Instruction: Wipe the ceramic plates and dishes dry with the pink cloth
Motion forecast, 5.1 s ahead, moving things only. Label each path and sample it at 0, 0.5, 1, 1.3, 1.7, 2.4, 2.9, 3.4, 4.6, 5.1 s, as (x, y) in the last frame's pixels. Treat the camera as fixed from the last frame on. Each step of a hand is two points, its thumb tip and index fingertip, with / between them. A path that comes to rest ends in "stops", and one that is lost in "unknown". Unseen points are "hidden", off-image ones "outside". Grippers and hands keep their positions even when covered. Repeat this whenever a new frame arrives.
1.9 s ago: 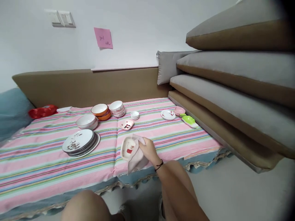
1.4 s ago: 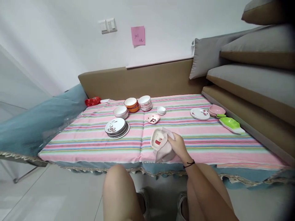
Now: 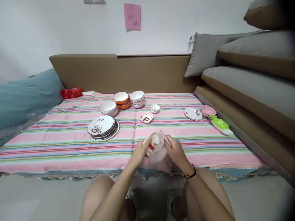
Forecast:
small cream square dish with red pattern: (153, 144) (157, 144) (155, 144) (156, 145) (150, 140) (149, 137) (153, 145) (154, 143) stops
pale pink cloth: (161, 157) (164, 156) (163, 154) (164, 154) (161, 149) (158, 149) (158, 159) (159, 157) (162, 154) (160, 157)
left hand: (153, 137)/(153, 147) (154, 139)/(157, 145) (156, 149)/(155, 147) (160, 148)/(156, 150) (154, 147)/(152, 143) (151, 144)/(150, 141) (151, 152)/(152, 151) (153, 143)/(153, 146) (151, 137)/(152, 145) (150, 137)/(148, 148)
right hand: (164, 140)/(163, 142) (167, 139)/(165, 137) (162, 139)/(163, 140) (160, 139)/(166, 144) (164, 137)/(166, 134) (161, 140)/(164, 141) (164, 144)/(171, 148) (162, 140)/(169, 146) stops

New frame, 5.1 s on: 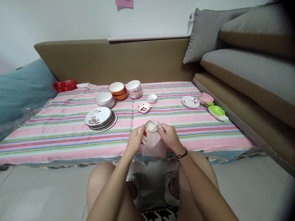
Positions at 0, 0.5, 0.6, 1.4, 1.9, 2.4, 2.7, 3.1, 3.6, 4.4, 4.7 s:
left hand: (145, 125)/(143, 136) (145, 126)/(143, 137) (145, 125)/(143, 137) (145, 127)/(146, 124) (144, 127)/(147, 130) (143, 125)/(145, 124) (144, 126)/(147, 127) (143, 124)/(144, 121) (145, 129)/(146, 121) (143, 130)/(145, 129) (142, 127)/(143, 127)
right hand: (157, 127)/(164, 133) (155, 130)/(163, 135) (155, 129)/(162, 136) (153, 129)/(155, 131) (156, 127)/(163, 132) (149, 132)/(153, 127) (156, 125)/(161, 133) (156, 125)/(159, 131) (154, 128)/(160, 133) (153, 128)/(155, 133) (148, 135)/(149, 135)

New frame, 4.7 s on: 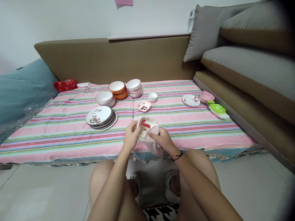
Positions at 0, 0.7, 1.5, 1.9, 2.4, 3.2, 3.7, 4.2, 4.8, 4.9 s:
small cream square dish with red pattern: (147, 128) (146, 130) (145, 141) (150, 126) (149, 134) (147, 126) (148, 134) (154, 120) (151, 124) (151, 124)
left hand: (143, 126)/(144, 125) (142, 129)/(144, 125) (145, 134)/(147, 136) (144, 125)/(145, 122) (147, 131)/(152, 128) (143, 124)/(146, 121) (145, 131)/(150, 128) (144, 123)/(146, 118) (144, 126)/(144, 132) (144, 127)/(144, 133)
right hand: (148, 133)/(150, 133) (153, 127)/(158, 134) (151, 133)/(160, 140) (151, 131)/(151, 129) (152, 132)/(159, 136) (151, 129)/(153, 130) (152, 133)/(159, 136) (155, 125)/(155, 127) (152, 127)/(155, 130) (153, 127)/(156, 130)

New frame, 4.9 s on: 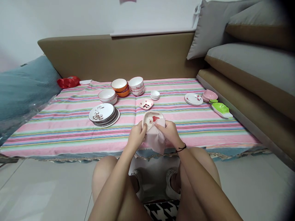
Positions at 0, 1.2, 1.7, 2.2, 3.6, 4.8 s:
small cream square dish with red pattern: (153, 122) (153, 125) (152, 124) (153, 126) stops
left hand: (146, 124)/(146, 130) (148, 124)/(147, 130) (144, 124)/(144, 130) (147, 126)/(147, 130) (151, 126)/(152, 128) (153, 128)/(154, 123)
right hand: (155, 124)/(158, 127) (160, 122)/(162, 126) (153, 129)/(155, 130) (157, 125)/(163, 130) (159, 123)/(162, 128) (162, 125)/(160, 127)

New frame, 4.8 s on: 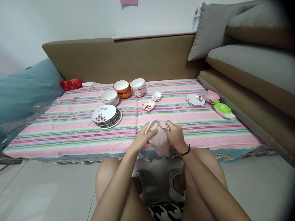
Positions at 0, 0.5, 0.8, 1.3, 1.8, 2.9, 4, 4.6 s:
small cream square dish with red pattern: (154, 128) (154, 128) (151, 130) (148, 126) (153, 123) (153, 127) stops
pale pink cloth: (161, 138) (161, 136) (158, 136) (153, 129) (155, 129) (156, 134) (160, 128) (158, 131)
left hand: (157, 129)/(157, 124) (154, 123)/(157, 127) (151, 122)/(155, 125) (144, 120)/(148, 124) (144, 120)/(149, 120) (148, 122)/(151, 127) (148, 122)/(149, 130) (145, 122)/(149, 128)
right hand: (165, 126)/(163, 127) (166, 125)/(164, 120) (161, 131)/(153, 127) (155, 131)/(150, 132) (146, 139)/(145, 126) (155, 128)/(151, 127) (152, 131)/(149, 133) (152, 132)/(146, 134)

